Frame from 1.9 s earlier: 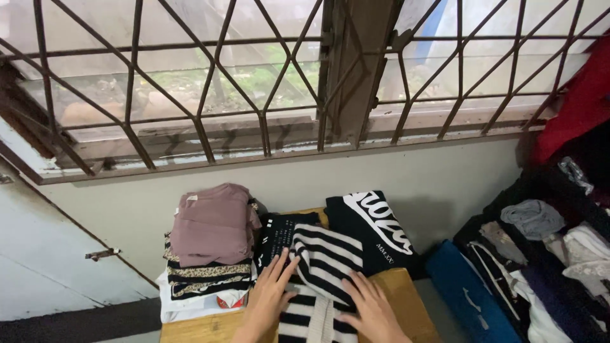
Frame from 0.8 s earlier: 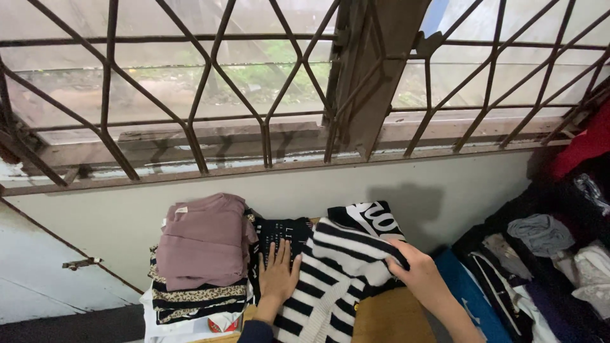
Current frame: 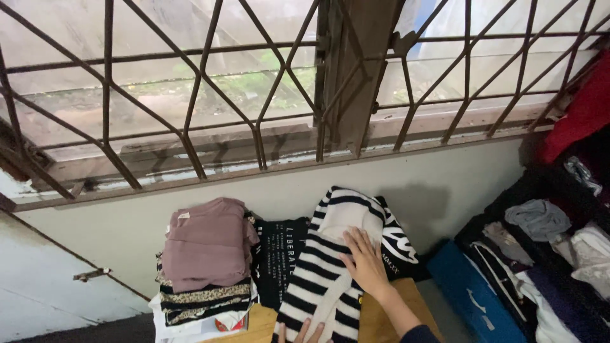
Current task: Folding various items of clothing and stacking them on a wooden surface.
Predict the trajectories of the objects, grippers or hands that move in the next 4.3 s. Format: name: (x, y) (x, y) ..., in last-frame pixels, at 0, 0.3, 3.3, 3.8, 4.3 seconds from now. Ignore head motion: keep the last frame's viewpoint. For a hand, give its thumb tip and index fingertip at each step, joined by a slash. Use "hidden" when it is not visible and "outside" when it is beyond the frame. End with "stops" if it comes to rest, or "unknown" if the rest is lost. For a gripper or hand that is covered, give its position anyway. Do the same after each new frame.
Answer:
right hand: (342, 256)/(346, 233) (341, 341)/(333, 304) (394, 220)/(411, 211) (396, 207)/(397, 195) (329, 290)/(332, 257)

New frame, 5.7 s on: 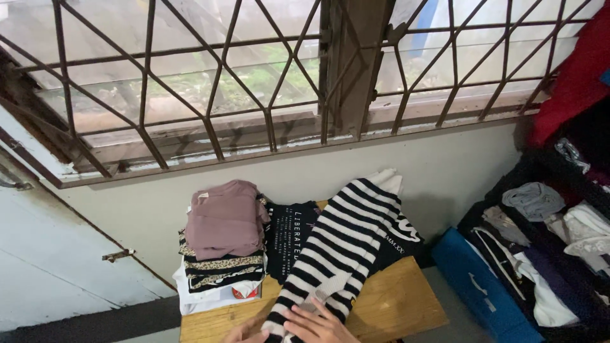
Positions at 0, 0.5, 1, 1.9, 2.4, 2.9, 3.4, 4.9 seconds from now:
black and white striped sweater: (335, 257) (337, 258) (352, 254) (350, 254) (347, 247) (351, 246) (348, 249) (353, 245)
right hand: (299, 334)/(289, 324) (326, 326)/(316, 320) (378, 256)/(378, 245) (371, 217)/(369, 203) (333, 234)/(330, 214) (326, 254)/(319, 228) (349, 220)/(351, 207) (319, 242)/(313, 225)

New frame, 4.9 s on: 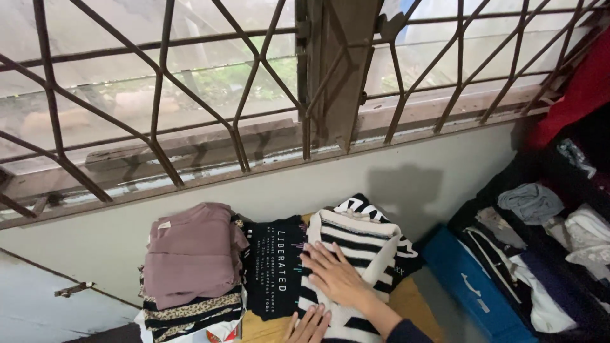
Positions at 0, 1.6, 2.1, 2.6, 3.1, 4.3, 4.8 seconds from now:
black and white striped sweater: (349, 276) (347, 279) (347, 277) (345, 279) (347, 279) (334, 318) (334, 316)
left hand: (322, 322)/(324, 309) (343, 332)/(346, 326) unknown
right hand: (310, 277)/(303, 255) (337, 238)/(345, 215) (325, 234)/(329, 213) (351, 268)/(348, 243) outside/(350, 308) (339, 296)/(354, 267) (349, 307)/(360, 278)

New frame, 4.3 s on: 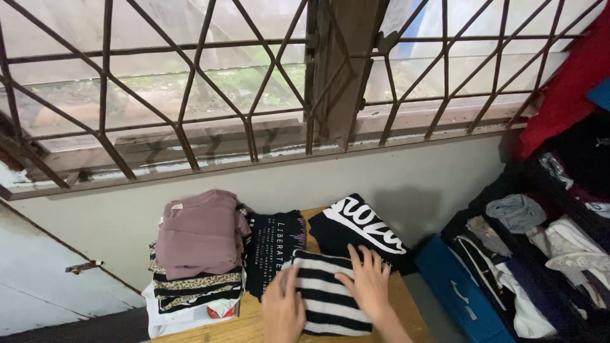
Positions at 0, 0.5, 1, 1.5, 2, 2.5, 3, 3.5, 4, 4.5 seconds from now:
black and white striped sweater: (329, 293) (329, 293) (332, 297) (325, 299) (328, 296) (332, 298) (329, 303) (326, 301) (327, 299) (338, 302)
left hand: (302, 294)/(289, 266) (312, 288)/(307, 263) (325, 284)/(323, 259) (322, 280)/(315, 256) (310, 283)/(301, 259) (298, 289)/(291, 265) (311, 288)/(304, 265) (313, 278)/(309, 256) (316, 283)/(311, 259) (316, 286)/(288, 274)
right hand: (334, 275)/(349, 251) (343, 286)/(354, 262) (340, 283)/(349, 263) (330, 287)/(337, 265) (343, 287)/(356, 267) (358, 299)/(370, 281) (343, 292)/(359, 268) (325, 277)/(334, 257) (325, 290)/(336, 263) (360, 316)/(381, 308)

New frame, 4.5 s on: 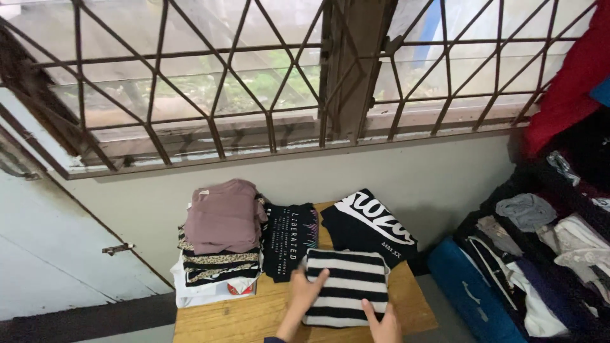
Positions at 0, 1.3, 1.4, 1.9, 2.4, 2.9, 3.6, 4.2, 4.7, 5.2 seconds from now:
black and white striped sweater: (345, 287) (285, 236) (283, 233) (283, 232) (286, 234) (287, 236) (286, 227) stops
black T-shirt with white script logo: (369, 227) (369, 227) (369, 227) (369, 227) (369, 227) (369, 227) (369, 227) (361, 234) (359, 237) (379, 223)
left hand: (324, 269)/(298, 259) (285, 271)/(254, 268) (286, 266)/(259, 258) (305, 279)/(286, 255) (293, 244)/(284, 225) (293, 260)/(279, 239) (286, 236)/(275, 219) (316, 244)/(305, 221) stops
right hand: (366, 301)/(387, 296) (293, 218)/(297, 195) (295, 220)/(304, 194) (292, 219)/(309, 200) (296, 221)/(301, 203) (284, 227)/(290, 205) (304, 263)/(309, 240) (379, 225)/(391, 223) (373, 227)/(380, 233) (379, 216)/(389, 204)

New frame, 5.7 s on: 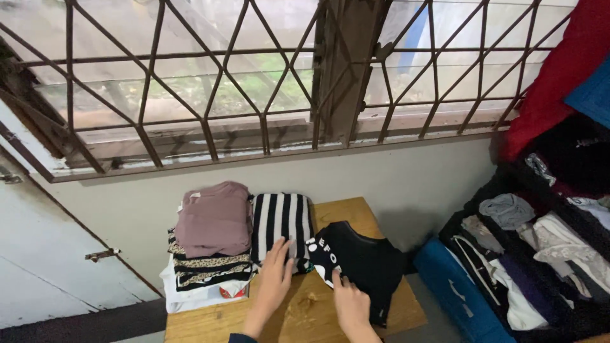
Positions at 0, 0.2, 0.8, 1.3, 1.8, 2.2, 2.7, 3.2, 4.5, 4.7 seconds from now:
black T-shirt with white script logo: (357, 270) (360, 275) (361, 274) (364, 267) (362, 263) (363, 274) (355, 282) (340, 275) (328, 291) (334, 292)
left hand: (290, 259)/(287, 241) (316, 268)/(312, 249) (346, 259)/(333, 238) (344, 243)/(337, 233) (354, 251)/(347, 235) (348, 300)/(355, 274) (323, 329)/(332, 318) (266, 311)/(275, 301) (290, 290)/(252, 273) (289, 306)/(263, 285)
right hand: (343, 290)/(339, 272) (348, 312)/(348, 288) (385, 260)/(405, 258) (390, 250)/(401, 249) (385, 254)/(399, 242) (365, 318)/(357, 292) (365, 248)/(372, 235) (371, 255)/(379, 254) (362, 255)/(347, 231) (365, 259)/(356, 249)

